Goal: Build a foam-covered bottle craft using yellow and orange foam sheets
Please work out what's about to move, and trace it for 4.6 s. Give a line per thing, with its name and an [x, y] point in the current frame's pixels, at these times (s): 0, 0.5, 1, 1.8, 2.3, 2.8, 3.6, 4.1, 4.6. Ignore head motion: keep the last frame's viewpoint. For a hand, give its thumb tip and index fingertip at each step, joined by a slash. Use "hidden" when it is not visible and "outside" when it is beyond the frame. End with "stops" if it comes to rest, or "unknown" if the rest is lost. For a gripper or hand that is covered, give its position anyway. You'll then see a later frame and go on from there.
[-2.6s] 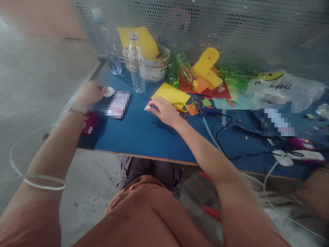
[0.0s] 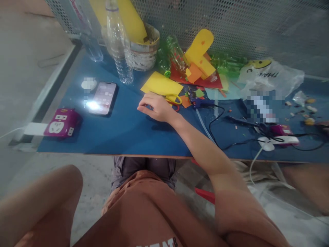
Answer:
yellow foam sheet: [162, 85] [158, 83] [163, 85] [159, 88] [161, 85] [159, 65] [126, 18] [131, 19] [147, 39]
red and yellow scissors: [173, 102] [173, 102] [164, 100] [167, 86] [179, 83] [191, 79] [159, 96] [151, 102] [144, 103]
right hand: [137, 108]/[141, 111] [163, 94]/[166, 96] [173, 105]/[171, 103] [165, 88]/[176, 83] [173, 86]/[177, 85] [175, 75]/[178, 79] [148, 98]/[163, 106] [140, 106]/[160, 113] [138, 104]/[154, 118]

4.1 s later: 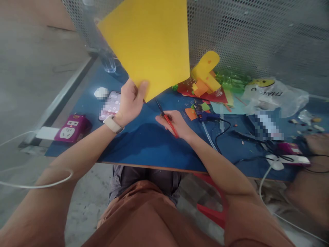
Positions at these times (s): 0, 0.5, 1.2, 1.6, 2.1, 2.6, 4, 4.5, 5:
yellow foam sheet: [150, 43] [163, 60] [162, 62] [161, 63] [165, 69] [165, 69] [155, 80] [157, 85] [156, 83]
red and yellow scissors: [166, 117] [162, 119] [161, 120] [160, 120] [160, 120] [159, 119] [161, 119] stops
left hand: [147, 79]/[144, 88] [152, 86]/[146, 93] [151, 87]/[148, 92] [151, 88]/[148, 91] [152, 92]/[150, 93] [153, 93]/[149, 93] [152, 91]/[150, 92] stops
right hand: [150, 117]/[168, 124] [149, 116]/[162, 129] [148, 116]/[162, 130] [147, 117]/[162, 131] [148, 116]/[162, 133] [148, 115]/[162, 132] [148, 115]/[163, 131] [149, 119]/[164, 131] [155, 123]/[166, 130]

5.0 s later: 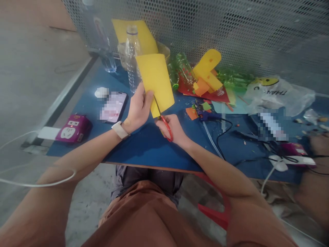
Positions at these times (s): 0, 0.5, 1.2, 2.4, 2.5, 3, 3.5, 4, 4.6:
yellow foam sheet: [156, 83] [159, 85] [162, 87] [160, 89] [162, 90] [164, 92] [168, 93] [166, 92] [169, 94]
left hand: [152, 90]/[151, 92] [155, 94]/[154, 94] [157, 97]/[156, 98] [153, 91]/[152, 90] [153, 92]/[153, 91] [155, 95]/[155, 93] [158, 97]/[158, 94] [155, 94]/[154, 88] [157, 96]/[157, 88]

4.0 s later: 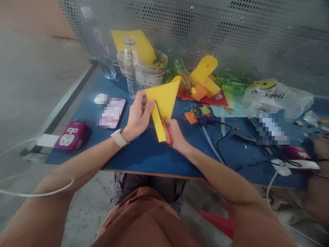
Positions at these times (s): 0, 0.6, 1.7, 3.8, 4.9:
yellow foam sheet: [164, 98] [166, 100] [172, 103] [167, 94] [159, 90]
red and yellow scissors: [163, 122] [163, 123] [165, 121] [180, 114] [173, 101]
left hand: [153, 100]/[152, 94] [155, 102]/[155, 94] [160, 108]/[159, 95] [148, 99]/[145, 85] [157, 102]/[153, 85]
right hand: [157, 130]/[164, 135] [152, 127]/[165, 134] [155, 125]/[166, 133] [166, 118]/[180, 124] [166, 103]/[171, 101]

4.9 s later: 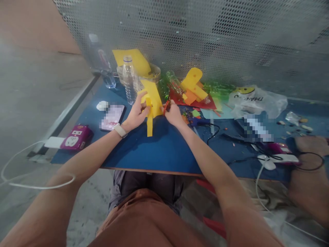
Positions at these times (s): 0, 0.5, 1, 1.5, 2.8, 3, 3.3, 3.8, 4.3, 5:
yellow foam sheet: [154, 97] [154, 109] [150, 110] [156, 118] stops
red and yellow scissors: [167, 106] [169, 110] [164, 110] [168, 114] [162, 113] stops
narrow yellow foam strip: [150, 119] [160, 67] [156, 60] [153, 75] stops
left hand: [151, 106]/[148, 93] [158, 56]/[158, 33] [157, 63]/[153, 61] [156, 93]/[154, 97] [113, 129]/[118, 121] [111, 128]/[116, 120] [108, 126]/[113, 118] [112, 99]/[116, 98] [113, 100]/[117, 100] [111, 101]/[114, 103]
right hand: [160, 108]/[165, 106] [167, 115]/[169, 113] [165, 117]/[164, 113] [164, 115]/[170, 119] [162, 118]/[162, 117] stops

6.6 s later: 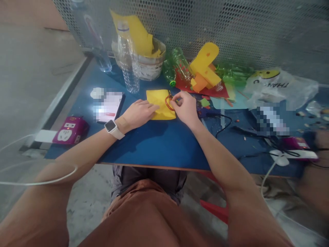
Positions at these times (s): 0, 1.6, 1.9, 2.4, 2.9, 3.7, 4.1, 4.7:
yellow foam sheet: [160, 105] [159, 106] [159, 107] [158, 90] [164, 89] [168, 94] [169, 90] [169, 87]
red and yellow scissors: [171, 101] [167, 92] hidden hidden hidden hidden hidden hidden
clear uncapped plastic bottle: [128, 58] [128, 58] [128, 58] [128, 58] [129, 63] [147, 83] [142, 78] [140, 76]
left hand: [154, 112]/[155, 111] [143, 100]/[153, 91] [143, 94]/[150, 88] [127, 52]/[119, 44] [141, 77]/[126, 60] [154, 100]/[146, 81] [151, 98]/[141, 76] [148, 98]/[139, 74]
right hand: [173, 102]/[174, 102] [161, 103]/[163, 106] [157, 98]/[157, 82] [169, 97]/[165, 98] [179, 91]/[169, 94] [180, 91]/[175, 94] [182, 89]/[179, 93] [183, 90]/[177, 92]

